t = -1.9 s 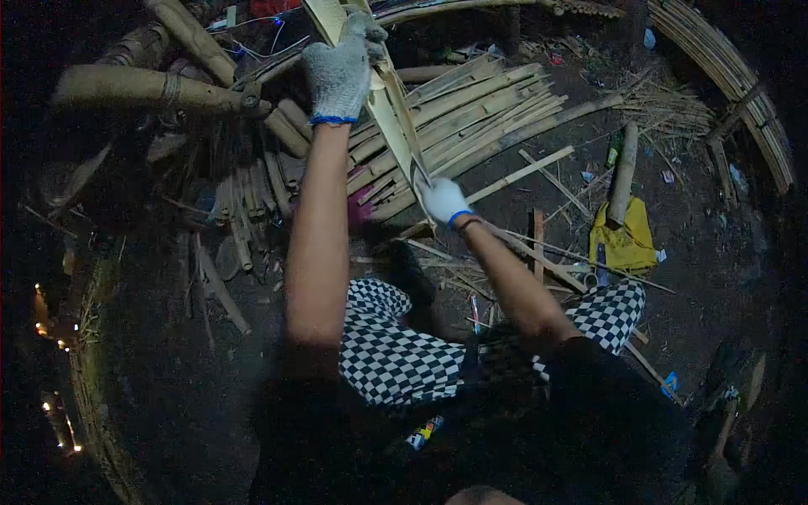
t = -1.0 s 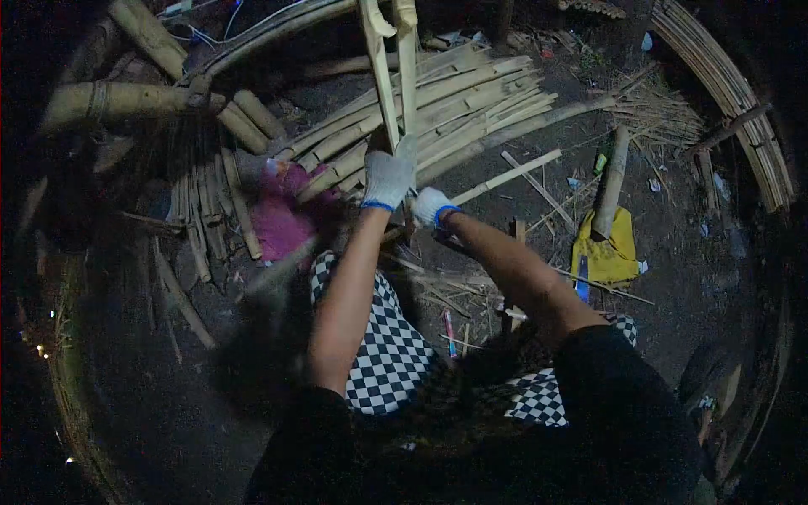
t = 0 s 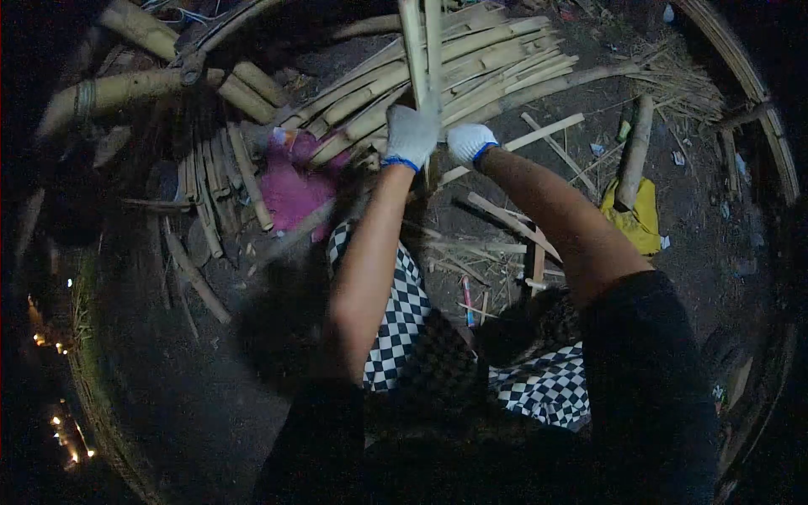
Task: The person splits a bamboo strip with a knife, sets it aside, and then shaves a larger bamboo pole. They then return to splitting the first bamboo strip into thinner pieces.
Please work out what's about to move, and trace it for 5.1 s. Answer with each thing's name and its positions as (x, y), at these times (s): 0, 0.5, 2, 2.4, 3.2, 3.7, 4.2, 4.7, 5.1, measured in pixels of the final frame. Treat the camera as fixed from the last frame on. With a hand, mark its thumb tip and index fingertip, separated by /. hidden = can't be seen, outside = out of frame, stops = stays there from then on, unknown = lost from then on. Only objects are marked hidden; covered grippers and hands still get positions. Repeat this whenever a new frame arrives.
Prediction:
wide split bamboo piece: (433, 63) (440, 60) (384, 95) (407, 121) (457, 152) (421, 94) (471, 124) (483, 88) (496, 80)
large knife: (438, 146) (443, 148) (413, 144) (420, 177) (448, 183) (461, 222) (462, 145) (470, 156) (477, 187)
thin bamboo strip: (414, 57) (423, 53) (401, 89) (421, 113) (470, 136) (445, 91) (483, 118) (498, 83) (516, 82)
left hand: (436, 97)/(432, 107) (445, 92)/(436, 110) (347, 69)/(367, 63) (419, 102)/(385, 113) (456, 114)/(416, 78) (467, 131)/(438, 143) (388, 105)/(377, 78) (419, 106)/(408, 84) (416, 106)/(404, 83)
right hand: (453, 145)/(458, 145) (432, 149)/(441, 160) (444, 167)/(447, 165) (451, 198)/(452, 197) (479, 209)/(481, 205) (468, 224)/(470, 217) (501, 176)/(502, 171) (496, 195)/(498, 186) (491, 217)/(490, 203)

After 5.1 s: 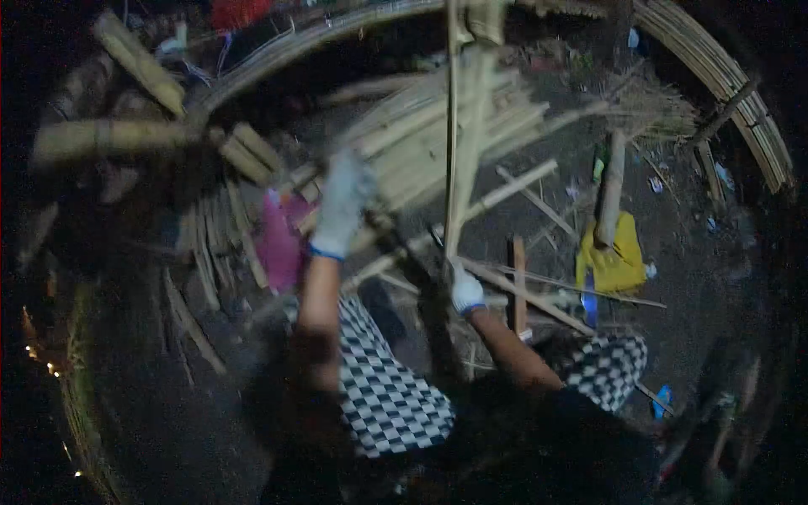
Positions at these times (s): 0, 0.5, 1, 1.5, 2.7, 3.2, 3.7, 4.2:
wide split bamboo piece: (452, 133) (407, 115) (378, 176) (416, 191) (458, 199) (451, 191) (447, 183) (391, 215)
large knife: (439, 244) (434, 257) (428, 273) (435, 277) (444, 242) hidden hidden hidden
thin bamboo strip: (472, 133) (454, 116) (420, 182) (434, 227) (476, 231) (473, 237) (469, 244) (417, 239)
left hand: (359, 164)/(351, 142) (442, 168)/(413, 157) (368, 124)/(363, 149) (429, 178)/(401, 196) (356, 165)/(358, 151) (340, 163)/(342, 150) (423, 176)/(420, 147) (367, 139)/(366, 156)
right hand: (455, 272)/(454, 259) (437, 281)/(441, 268) (429, 284)/(435, 285) (434, 283)/(442, 280) (458, 271)/(461, 266) (492, 163)/(488, 144) (450, 274)/(455, 263) (423, 289)/(428, 294)

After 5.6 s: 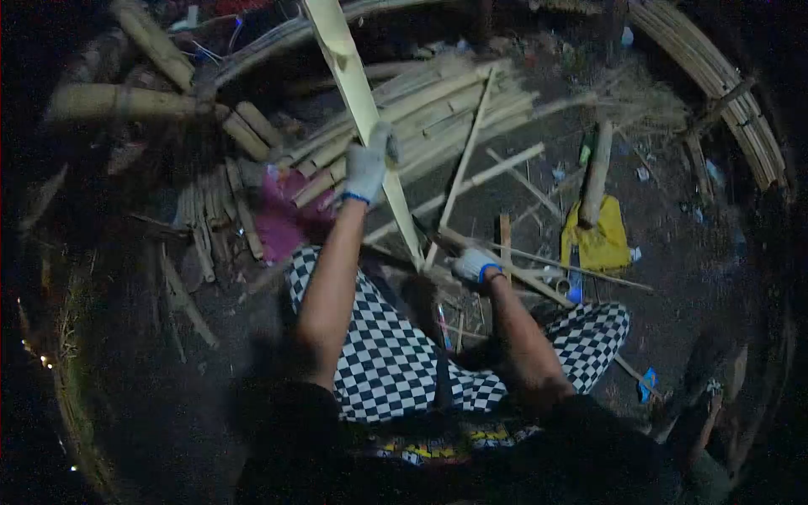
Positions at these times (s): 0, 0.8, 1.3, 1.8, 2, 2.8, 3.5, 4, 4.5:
wide split bamboo piece: (364, 114) (401, 95) (406, 115) (412, 118) (428, 118) (474, 105) (478, 99) (483, 101) (463, 108)
large knife: (437, 240) (576, 91) (600, 146) (604, 144) (632, 93) hidden outside outside hidden
left hand: (386, 126)/(394, 144) (429, 152)/(438, 165) (432, 177)/(443, 182) (443, 180)/(450, 185) (455, 183)/(461, 188) (473, 171)/(477, 184) (471, 175)/(470, 187) (472, 177)/(468, 186) (472, 147)/(478, 156)
right hand: (449, 264)/(456, 267) (584, 173)/(557, 161) (605, 131)/(603, 130) (609, 125)/(612, 123) (634, 103)/(622, 106) outside outside outside outside

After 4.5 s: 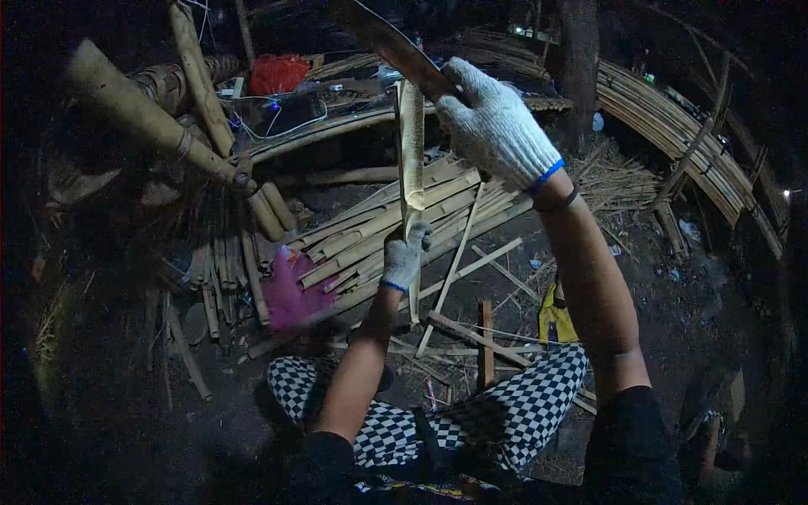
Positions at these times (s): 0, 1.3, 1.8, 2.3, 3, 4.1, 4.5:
wide split bamboo piece: (413, 196) (409, 198) (412, 199) (417, 201) (413, 201) (425, 167) (413, 189)
large knife: (398, 48) (390, 39) (392, 36) (406, 34) (396, 43) stops
left hand: (419, 223)/(426, 231) (421, 223)/(428, 230) (422, 228)/(426, 234) (423, 225)/(433, 235) (424, 226)/(430, 232) (418, 251)/(405, 272) (418, 253)/(406, 271)
right hand: (446, 98)/(446, 82) (423, 94)/(431, 78) (430, 89)/(435, 86) (438, 85)/(447, 74) (418, 91)/(433, 84) (452, 33)/(456, 24) (435, 81)/(441, 82)

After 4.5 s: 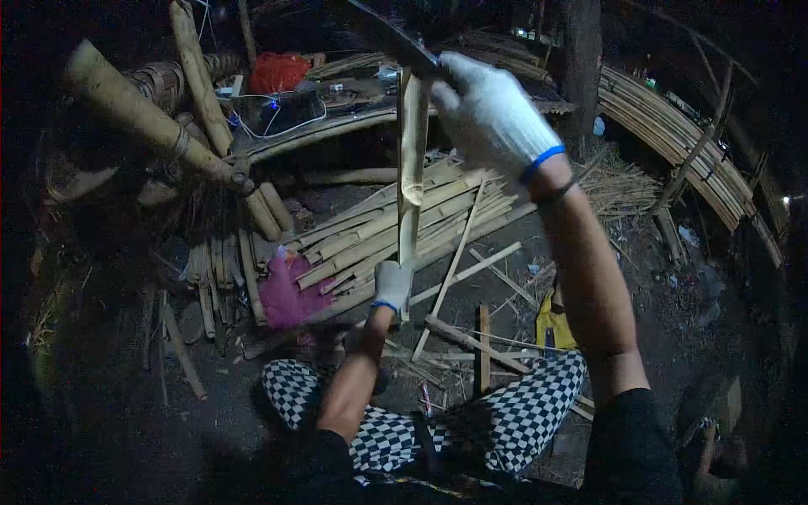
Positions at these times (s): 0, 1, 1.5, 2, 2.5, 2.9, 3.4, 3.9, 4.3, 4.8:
wide split bamboo piece: (412, 192) (421, 195) (404, 193) (392, 198) (404, 149) (416, 198) (429, 192) (404, 175) (388, 194) (391, 198)
large knife: (394, 40) (402, 72) (378, 77) (358, 131) (404, 150) (404, 119) (409, 125) (380, 98) (356, 161) (360, 170)
left hand: (415, 257)/(403, 274) (319, 60)/(341, 49) (325, 66)/(318, 64) (327, 152)/(304, 136) (399, 233)/(404, 228) (418, 229)/(426, 236) (380, 236)/(349, 217) (349, 48)/(308, 47) (312, 125)/(303, 129) (323, 137)/(312, 148)
right hand: (437, 84)/(443, 85) (463, 97)/(444, 73) (455, 87)/(446, 71) (413, 163)/(416, 158) (375, 183)/(389, 186) (436, 179)/(442, 175) (452, 162)/(457, 156) (435, 106)/(442, 119) (405, 153)/(416, 153) (412, 162)/(434, 178)

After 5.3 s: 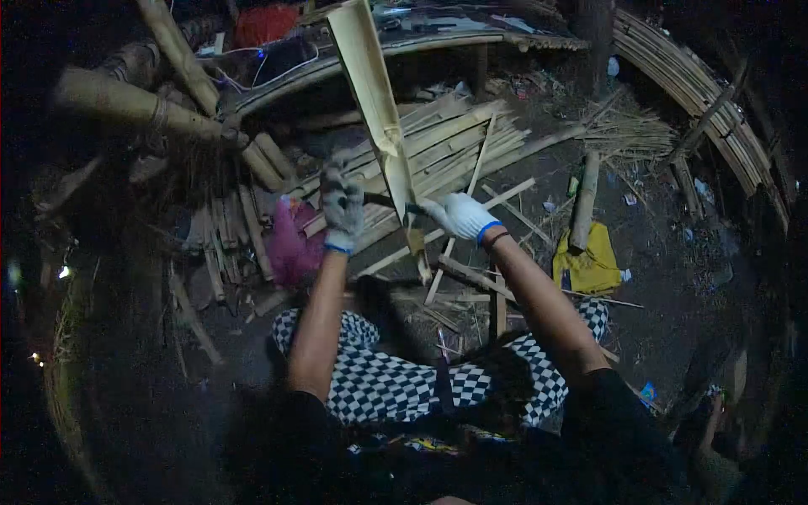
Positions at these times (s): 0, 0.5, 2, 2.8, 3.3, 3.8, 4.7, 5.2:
wide split bamboo piece: (390, 141) (399, 132) (407, 170) (401, 161) (407, 154) (451, 144) (442, 176) (470, 161)
large knife: (385, 202) (399, 214) (406, 221) (425, 262) (400, 216) (424, 171) (429, 195) (447, 168)
left hand: (373, 194)/(367, 184) (403, 103)/(393, 126) (397, 89)/(397, 92) (372, 78)/(369, 98) (381, 222)/(365, 200) (429, 248)/(426, 235) (433, 262)/(418, 272) (422, 255)/(418, 268)
right hand: (422, 207)/(440, 214) (383, 225)/(385, 232) (426, 243)/(434, 243) (429, 274)/(435, 272) (422, 235)/(428, 238) (432, 215)/(436, 212) (456, 227)/(471, 228) (461, 209)/(474, 234)

